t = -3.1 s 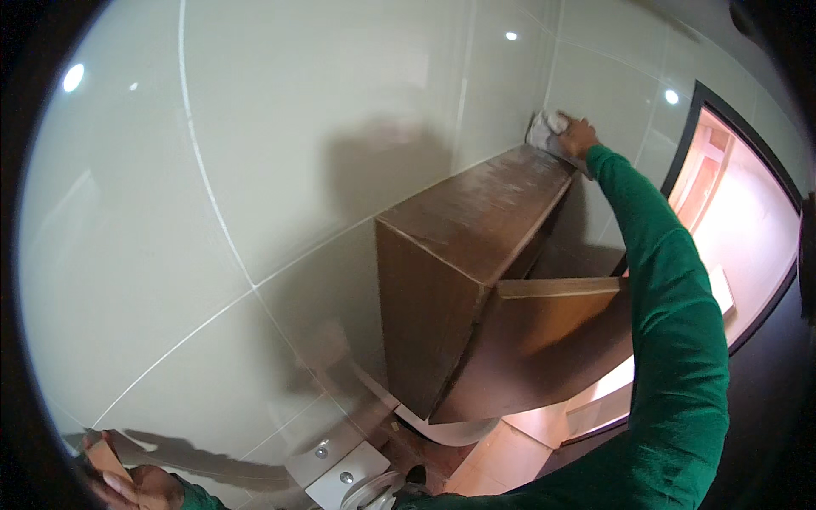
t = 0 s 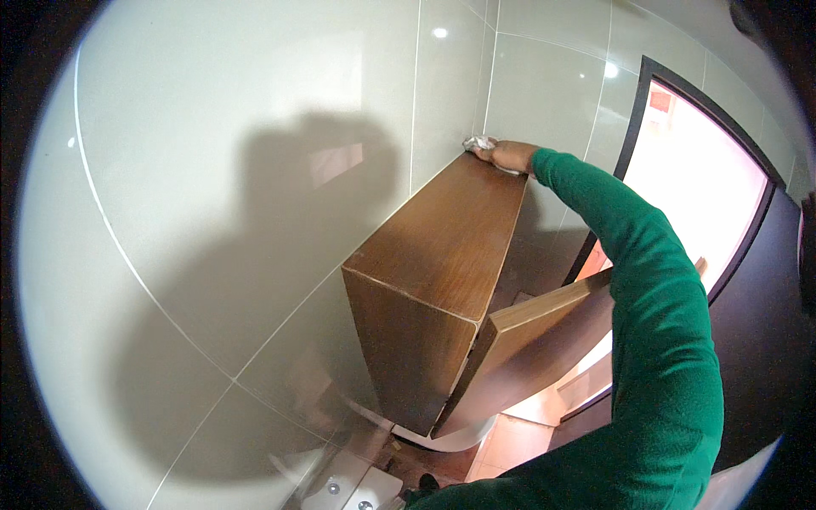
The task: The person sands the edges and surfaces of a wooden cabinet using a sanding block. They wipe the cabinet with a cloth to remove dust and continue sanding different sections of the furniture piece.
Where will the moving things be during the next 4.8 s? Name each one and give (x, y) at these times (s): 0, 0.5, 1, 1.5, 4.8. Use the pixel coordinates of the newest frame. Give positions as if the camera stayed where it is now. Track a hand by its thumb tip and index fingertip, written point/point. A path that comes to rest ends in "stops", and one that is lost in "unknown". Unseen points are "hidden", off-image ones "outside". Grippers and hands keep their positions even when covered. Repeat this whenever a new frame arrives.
white dusty cloth: (482, 145) (460, 205) (488, 149) (356, 298) (444, 171)
right hand: (470, 149)/(474, 148) (484, 238)/(444, 203) (477, 155)/(487, 159) (377, 431)/(366, 418) (467, 228)/(510, 228)

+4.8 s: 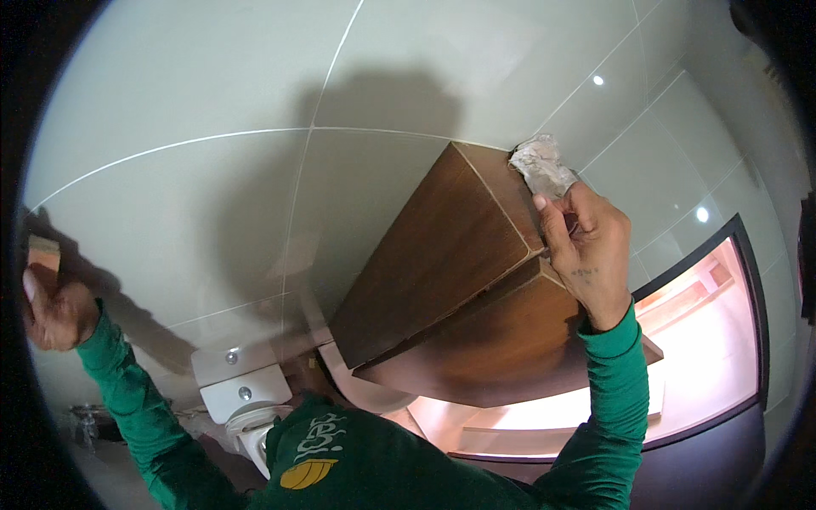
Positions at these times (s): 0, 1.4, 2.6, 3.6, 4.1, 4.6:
dark sanding block: (42, 259) (444, 277) (500, 202) (502, 206) (485, 177) (539, 243)
right hand: (543, 201)/(568, 225) (456, 325)/(430, 281) (514, 252)/(491, 184) (522, 257)/(503, 189) (507, 226)/(491, 165) (549, 299)/(543, 221)

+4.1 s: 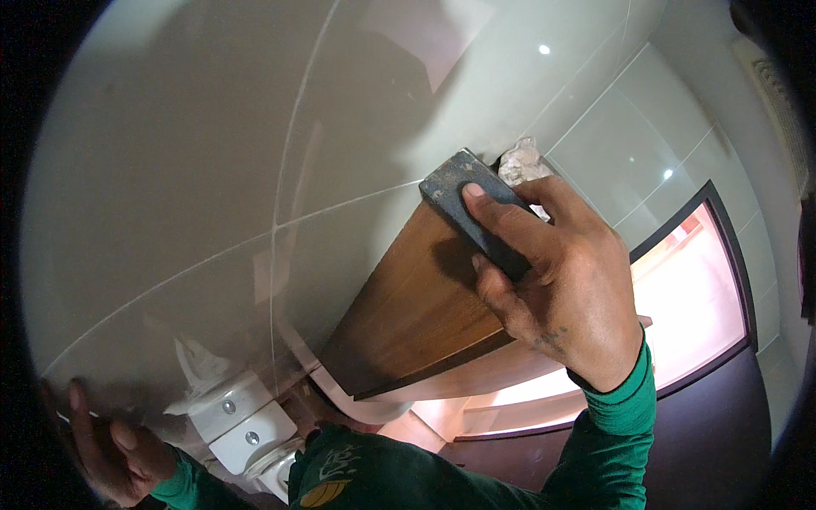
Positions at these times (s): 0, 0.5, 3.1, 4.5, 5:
dark sanding block: (477, 210) (550, 283) (491, 228) (596, 324) (479, 227)
right hand: (508, 262)/(485, 197) (564, 337)/(554, 262) (512, 291)/(507, 218) (597, 370)/(614, 303) (510, 277)/(499, 213)

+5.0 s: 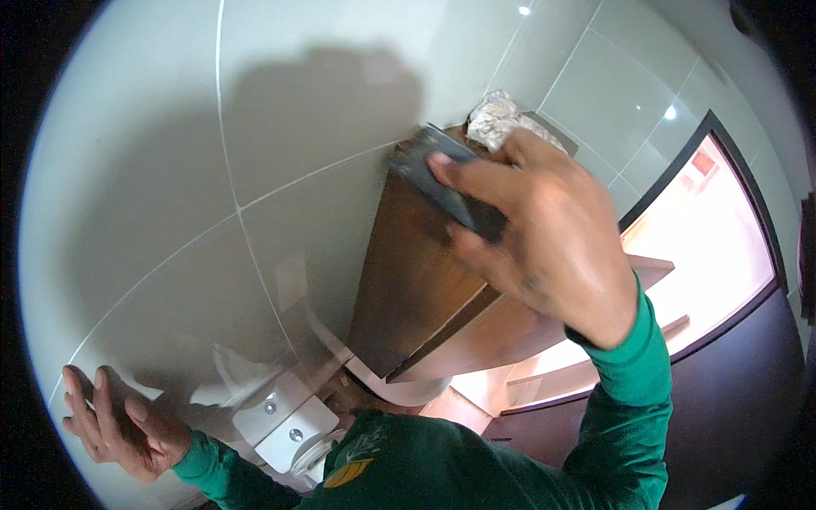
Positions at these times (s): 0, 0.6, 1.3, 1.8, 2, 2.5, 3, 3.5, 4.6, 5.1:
white dusty cloth: (500, 121) (500, 121) (513, 135) (385, 198) (254, 352) (422, 178) (407, 273) (436, 185) (516, 113) (516, 113)
dark sanding block: (446, 181) (652, 175) (611, 172) (612, 176) (609, 168) (613, 177) (613, 180) (614, 181) (608, 172) (614, 179)
left hand: (120, 398)/(90, 364) (88, 371)/(73, 348) (540, 185)/(508, 130) (412, 314)/(388, 245) (244, 397)/(228, 355) (475, 255)/(462, 185) (428, 331)/(411, 291) (477, 273)/(483, 220) (456, 284)/(424, 187) (441, 267)/(414, 179)
right hand: (489, 226)/(463, 164) (649, 170)/(640, 179) (608, 178)/(610, 192) (612, 186)/(613, 193) (609, 181)/(609, 182) (612, 188)/(614, 177) (613, 192)/(616, 177) (616, 195)/(620, 176) (609, 188)/(610, 170) (615, 196)/(622, 172)

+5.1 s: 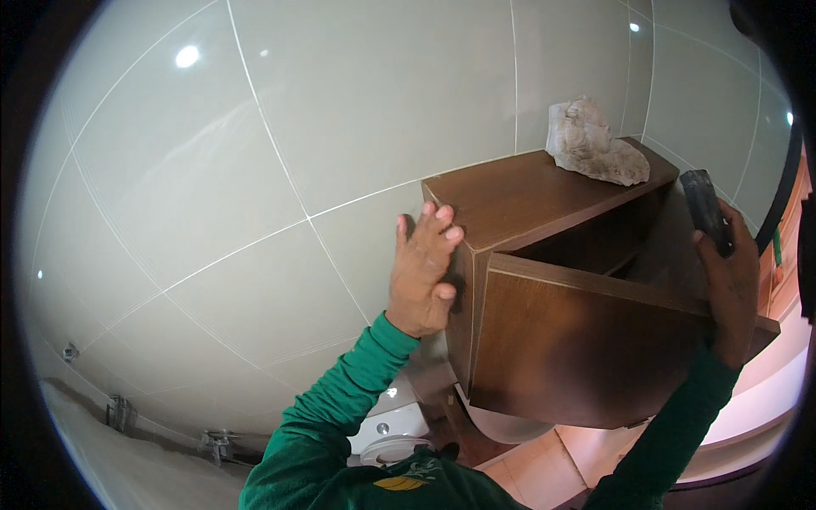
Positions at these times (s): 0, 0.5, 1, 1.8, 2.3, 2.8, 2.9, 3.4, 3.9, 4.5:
white dusty cloth: (592, 145) (592, 145) (592, 145) (592, 145) (622, 151) (474, 190) (476, 174) (566, 375) (455, 279) (446, 350)
dark sanding block: (705, 212) (708, 212) (711, 214) (712, 205) (715, 196) (719, 205) (721, 205) (717, 200) (728, 191) (733, 186)
left hand: (459, 288)/(450, 216) (444, 239)/(424, 187) (458, 277)/(459, 227) (447, 155)/(440, 139) (621, 183)/(608, 147) (445, 219)/(432, 204) (448, 203)/(429, 192) (507, 413)/(546, 366) (470, 322)/(456, 291) (452, 346)/(439, 334)
right hand: (704, 234)/(716, 202) (704, 236)/(720, 203) (708, 238)/(723, 207) (704, 226)/(718, 205) (710, 214)/(719, 206) (715, 223)/(724, 205) (716, 225)/(723, 206) (713, 220)/(722, 204) (724, 211)/(739, 197) (725, 199)/(734, 192)

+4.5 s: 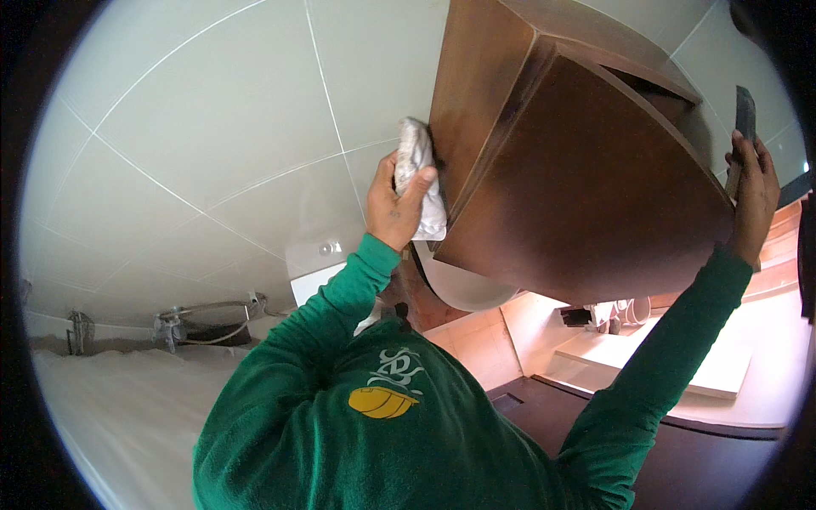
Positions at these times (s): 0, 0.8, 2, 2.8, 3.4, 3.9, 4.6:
white dusty cloth: (420, 176) (451, 149) (401, 221) (412, 219) (421, 219) (395, 177) outside
dark sanding block: (743, 127) (736, 112) hidden (628, 321) (715, 182) (707, 157) (712, 390)
wooden cabinet door: (593, 191) (593, 191) hidden (564, 180) (572, 175) (558, 177) (590, 299)
left hand: (430, 169)/(413, 158) (476, 171)/(443, 123) (423, 217)/(424, 191) (434, 246)/(426, 189) (443, 245)/(410, 156) (377, 173)/(401, 135) unknown
right hand: (736, 130)/(742, 136) (733, 115)/(735, 115) unknown

